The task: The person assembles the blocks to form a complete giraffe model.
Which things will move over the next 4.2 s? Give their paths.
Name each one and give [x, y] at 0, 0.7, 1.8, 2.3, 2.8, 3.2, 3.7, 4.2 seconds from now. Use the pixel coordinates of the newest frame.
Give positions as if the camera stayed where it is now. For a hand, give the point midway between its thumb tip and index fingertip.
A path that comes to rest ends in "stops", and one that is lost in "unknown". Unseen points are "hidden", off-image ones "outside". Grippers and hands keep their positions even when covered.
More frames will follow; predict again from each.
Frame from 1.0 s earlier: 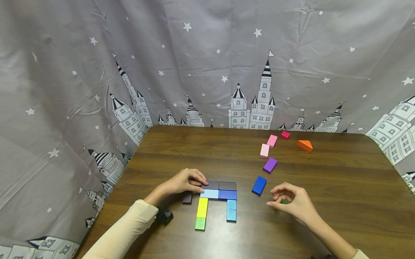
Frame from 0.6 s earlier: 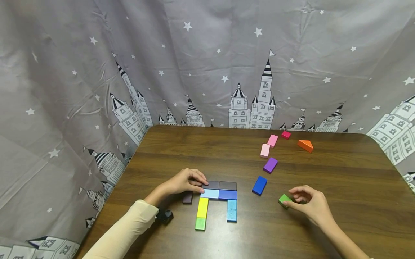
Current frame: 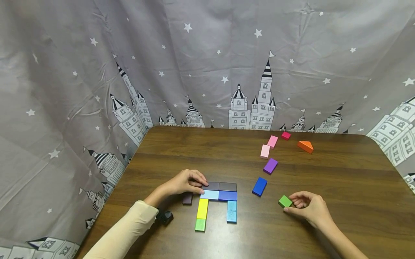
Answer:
green square block: [285, 202] [285, 203] [250, 220] [236, 226] [232, 229] stops
right hand: [279, 204] [278, 205] [246, 221] [232, 227] [227, 231] stops

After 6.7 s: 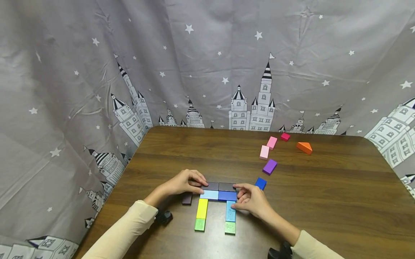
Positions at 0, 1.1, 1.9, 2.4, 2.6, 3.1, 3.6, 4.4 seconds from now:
dark brown rectangular block: [187, 198] [187, 198] [188, 193] [188, 193] [188, 193] [188, 192] [191, 190] [192, 191]
left hand: [198, 188] [181, 184] [184, 191] [183, 192] [182, 192] [181, 191] [184, 190] [186, 191]

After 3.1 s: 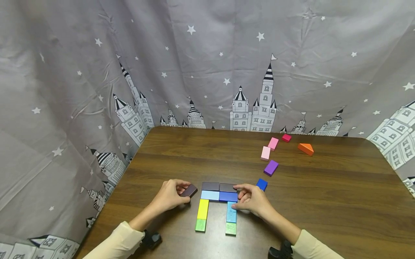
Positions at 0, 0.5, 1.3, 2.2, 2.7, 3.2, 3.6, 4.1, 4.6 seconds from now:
left hand: [182, 191] [185, 190] [187, 192] [197, 181] [200, 182] stops
right hand: [225, 198] [225, 197] [225, 198] [225, 197] [226, 196] [225, 197] [226, 197] [231, 193] [252, 185]

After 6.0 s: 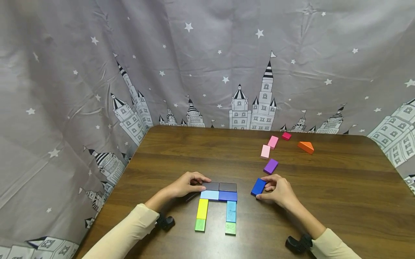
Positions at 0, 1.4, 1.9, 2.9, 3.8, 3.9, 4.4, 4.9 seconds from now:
dark blue rectangular block: [258, 188] [244, 187] stops
right hand: [251, 188] [237, 188] [236, 187] [251, 173] [266, 167] stops

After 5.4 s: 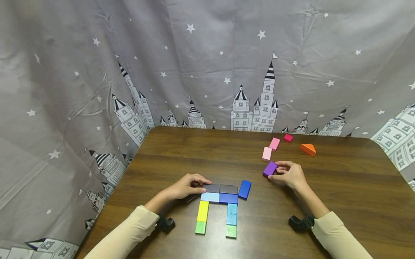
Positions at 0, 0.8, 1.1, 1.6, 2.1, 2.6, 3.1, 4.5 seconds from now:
purple rectangular block: [270, 170] [257, 170] [254, 171] [252, 172] stops
right hand: [264, 170] [251, 171] [248, 172] [246, 172] [246, 171] [245, 172] [244, 173] [257, 159]

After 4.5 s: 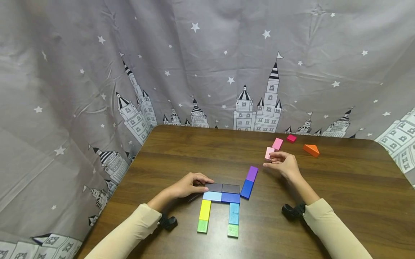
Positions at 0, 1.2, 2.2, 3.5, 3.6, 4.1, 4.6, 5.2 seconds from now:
light pink rectangular block: [269, 153] [270, 153] [269, 154] [265, 155] [264, 156] [259, 157] stops

